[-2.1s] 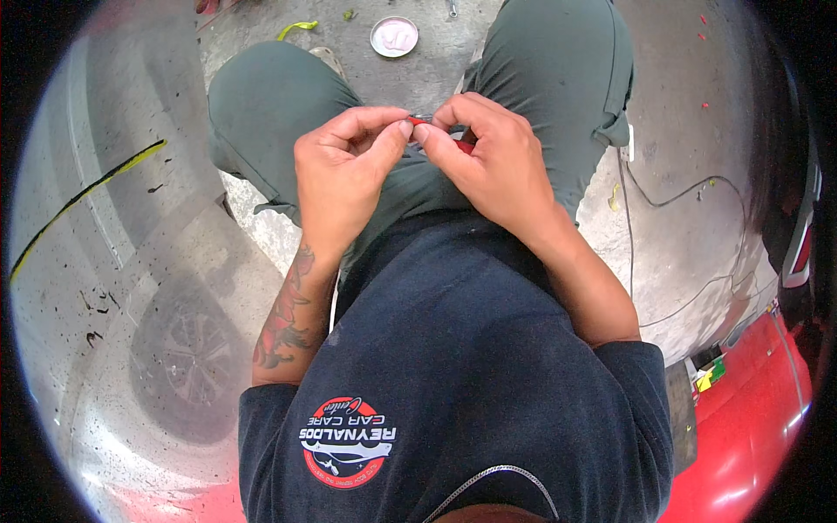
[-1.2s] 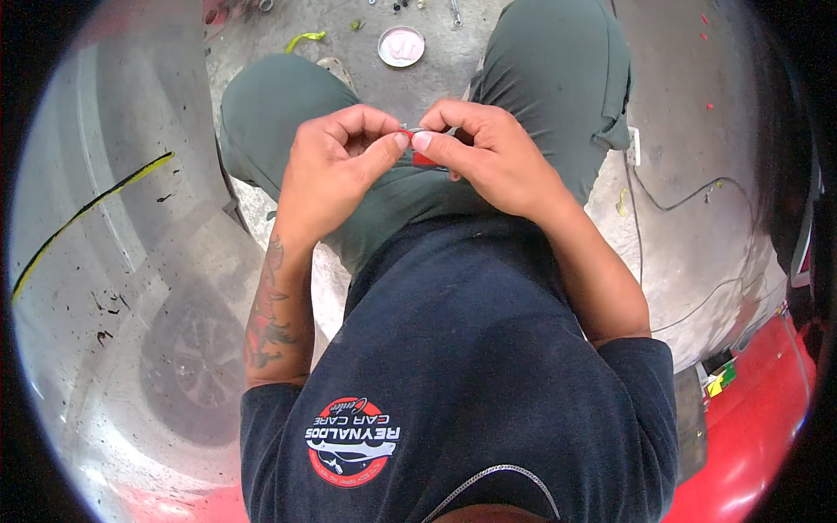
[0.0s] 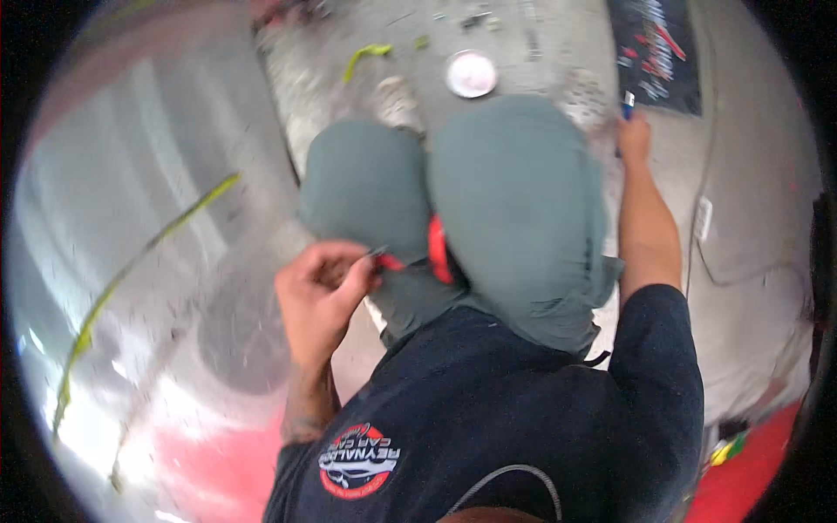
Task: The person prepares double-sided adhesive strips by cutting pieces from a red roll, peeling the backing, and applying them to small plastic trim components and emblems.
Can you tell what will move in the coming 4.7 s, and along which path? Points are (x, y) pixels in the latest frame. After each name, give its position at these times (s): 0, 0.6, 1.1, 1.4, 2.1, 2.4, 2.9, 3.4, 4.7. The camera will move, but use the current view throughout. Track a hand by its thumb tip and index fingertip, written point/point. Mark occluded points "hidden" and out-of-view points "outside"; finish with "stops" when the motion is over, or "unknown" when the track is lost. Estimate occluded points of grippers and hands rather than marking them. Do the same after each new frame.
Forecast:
red double-sided tape roll: (439, 251) (434, 240) (432, 242) (437, 237) (444, 238) (443, 239) (442, 239) (437, 243) (421, 248)
blue utility knife: (628, 110) (559, 271) (426, 282) (425, 277) (424, 289) (423, 291) (425, 297) (423, 297) (404, 306)
small chrome emblem letter: (377, 255) (383, 245) (401, 251) (407, 252) (414, 253) (414, 253) (412, 254) (407, 256) (388, 262)
left hand: (357, 261)/(355, 252) (376, 252)/(371, 231) (384, 253)/(389, 239) (392, 257)/(395, 240) (401, 258)/(403, 243) (401, 258)/(403, 244) (401, 259)/(402, 246) (395, 260)/(397, 250) (379, 267)/(379, 248)
right hand: (611, 110)/(622, 112) (539, 265)/(560, 222) (431, 287)/(431, 279) (432, 283)/(433, 277) (427, 289)/(438, 300) (424, 289)/(433, 297) (423, 292)/(423, 294) (424, 293)/(422, 295) (404, 304)/(409, 310)

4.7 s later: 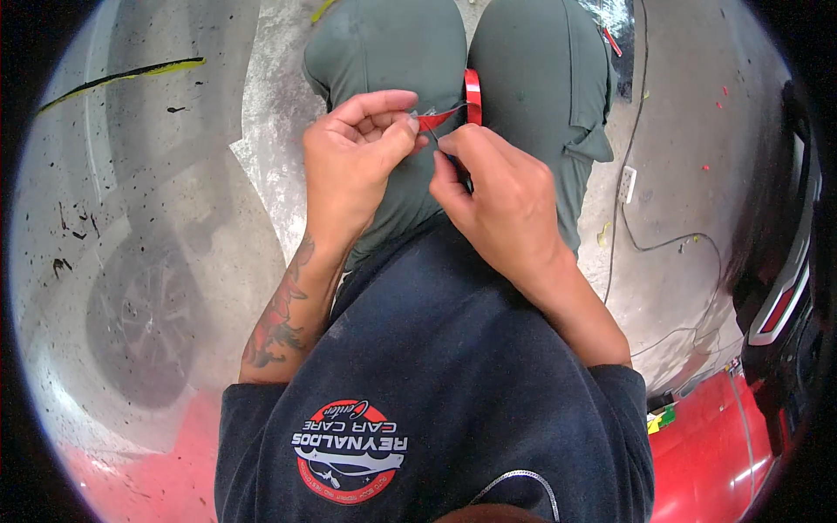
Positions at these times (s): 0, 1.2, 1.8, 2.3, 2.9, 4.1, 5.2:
red double-sided tape roll: (472, 98) (466, 91) (463, 98) (465, 90) (463, 100) (470, 67) (465, 66)
blue utility knife: (447, 154) (431, 147) (442, 146) (428, 137) (448, 162) (467, 111) (484, 82)
small chrome emblem letter: (421, 115) (417, 111) (412, 108) (413, 107) (409, 103) (420, 107) (388, 75)
left hand: (413, 116)/(411, 101) (401, 114)/(404, 105) (396, 114)/(396, 102) (399, 111)/(402, 98) (395, 114)/(395, 102) (405, 109)/(406, 95) (373, 70)/(378, 58)
right hand: (443, 156)/(460, 154) (434, 156)/(441, 146) (447, 168)/(467, 170) (433, 151)/(451, 147) (452, 188)/(459, 176) (438, 112)/(451, 105) (435, 69)/(435, 57)

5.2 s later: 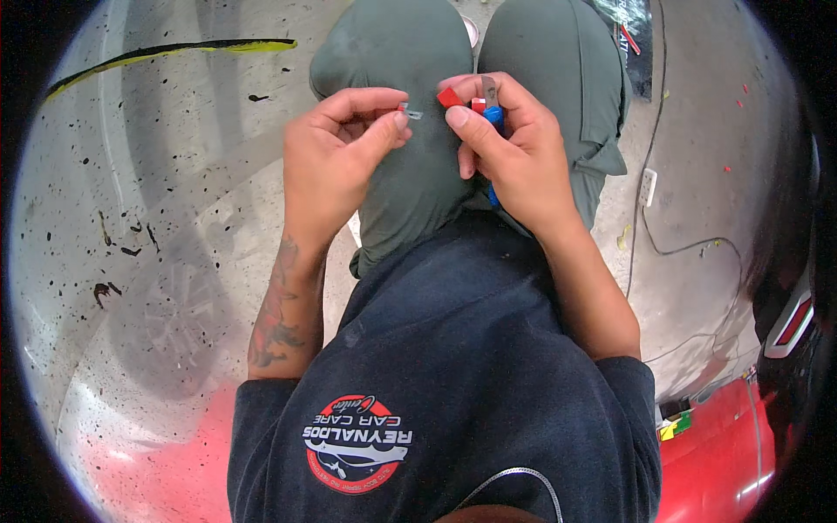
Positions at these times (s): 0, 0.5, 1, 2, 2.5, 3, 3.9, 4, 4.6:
red double-sided tape roll: (476, 106) (475, 90) (426, 113) (454, 108) (449, 99) (445, 103) (438, 109) stops
small chrome emblem letter: (411, 112) (417, 98) (411, 96) (418, 107) (428, 116) (401, 101) (426, 110) stops
left hand: (397, 110)/(401, 96) (399, 93)/(405, 76) (395, 91)/(393, 72) (398, 103)/(397, 79) (408, 108)/(414, 83) (385, 95)/(406, 78) (424, 113)/(424, 96) (425, 114)/(426, 96) (432, 119)/(428, 100)
right hand: (450, 112)/(451, 96) (456, 122)/(455, 84) (432, 112)/(431, 90) (429, 121)/(438, 92) (442, 102)/(440, 102) (454, 95)/(446, 96) (444, 102)/(444, 109) stops

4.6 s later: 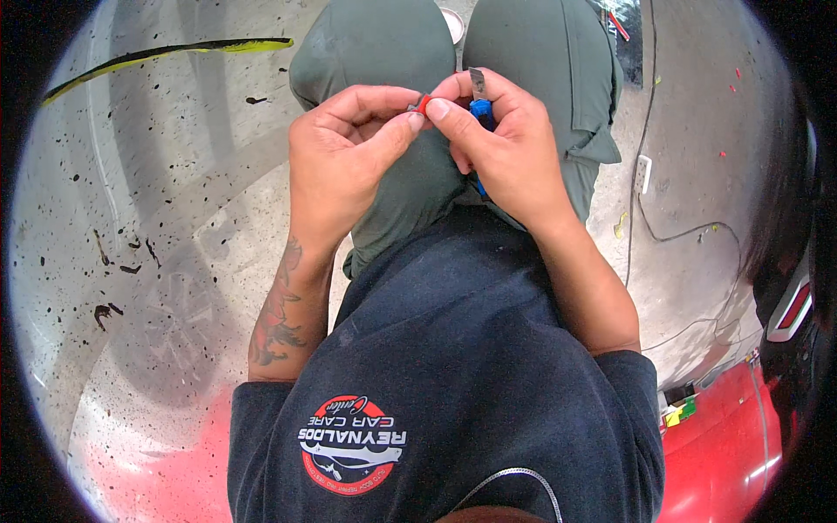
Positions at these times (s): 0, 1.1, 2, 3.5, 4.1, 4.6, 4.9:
red double-sided tape roll: (425, 105) hidden (474, 138) (539, 152) (522, 147) (517, 145) (513, 144)
blue utility knife: (481, 115) (471, 134) (525, 136) (571, 127) (550, 123) (541, 123) (535, 120)
small chrome emblem letter: (415, 106) (413, 123) (460, 118) (551, 110) (532, 104) (524, 102) (517, 99)
left hand: (415, 114)/(410, 95) (402, 127)/(400, 116) (448, 117)/(452, 106) (543, 104)/(529, 112) (529, 101)/(514, 110) (513, 101)/(504, 105) (506, 100)/(499, 105)
right hand: (430, 100)/(430, 107) (428, 123)/(428, 115) (475, 117)/(475, 108) (593, 154)/(583, 129) (571, 155)/(562, 128) (558, 151)/(557, 130) (552, 146)/(555, 135)

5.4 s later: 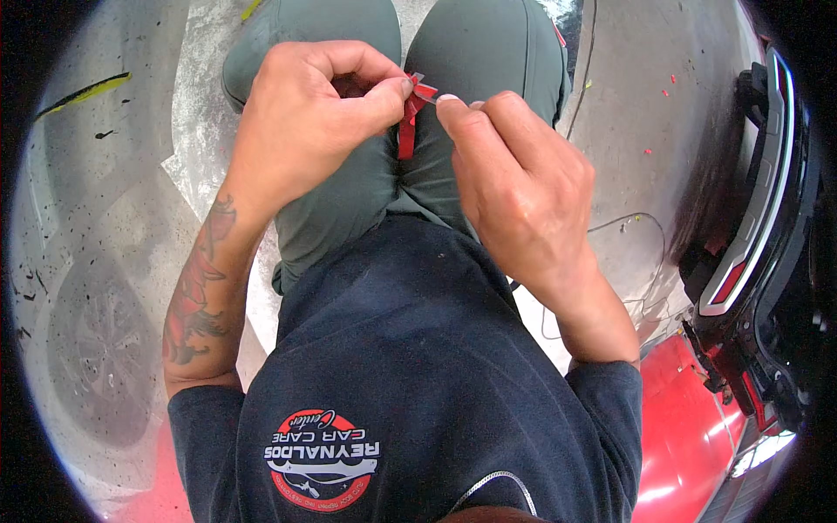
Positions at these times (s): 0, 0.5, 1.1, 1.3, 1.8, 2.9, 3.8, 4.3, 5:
blue utility knife: (435, 102) (428, 103) (429, 103) (432, 104) (451, 106) (472, 110) (501, 137) (463, 116) (455, 105)
right hand: (457, 140)/(467, 134) (453, 139)/(463, 138) (454, 143)/(463, 137) (459, 146)/(467, 139) (478, 150)/(477, 121) (501, 158)/(500, 124) (484, 138)/(458, 112) (472, 135)/(446, 109) (480, 152)/(480, 135)

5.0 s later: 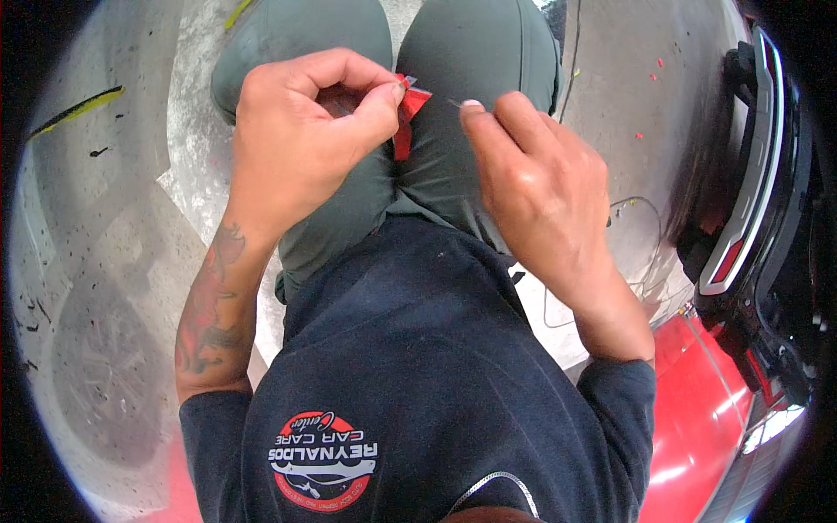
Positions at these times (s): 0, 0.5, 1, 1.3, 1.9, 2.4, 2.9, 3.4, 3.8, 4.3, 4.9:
red double-sided tape roll: (403, 135) (404, 133) (400, 129) (399, 129) (403, 125) (378, 82) (370, 86) (355, 98) (361, 87) (363, 102) (363, 102)
blue utility knife: (458, 105) (465, 114) (459, 109) (485, 125) (481, 90) (422, 130) (390, 132) (396, 125) (407, 128) (478, 103) (567, 94)
small chrome emblem letter: (408, 82) (414, 80) (412, 78) (410, 78) (402, 75) (350, 82) (324, 102) (272, 78) (302, 98) (307, 90) (554, 44)
left hand: (396, 85)/(391, 90) (399, 83)/(397, 89) (397, 81)/(395, 85) (394, 81)/(393, 86) (390, 79)/(392, 84) (338, 89)/(340, 89) (315, 100)/(319, 94) (263, 78)/(276, 71) (296, 102)/(303, 83) (301, 90)/(306, 74) (375, 31)/outside
right hand: (484, 149)/(484, 132) (461, 143)/(463, 122) (469, 130)/(446, 105) (464, 128)/(441, 103) (523, 123)/(506, 89) (362, 103)/(360, 101) (339, 112)/(343, 110) (340, 110)/(341, 98) (349, 117)/(347, 78) (417, 76)/(426, 41) (567, 47)/(557, 45)

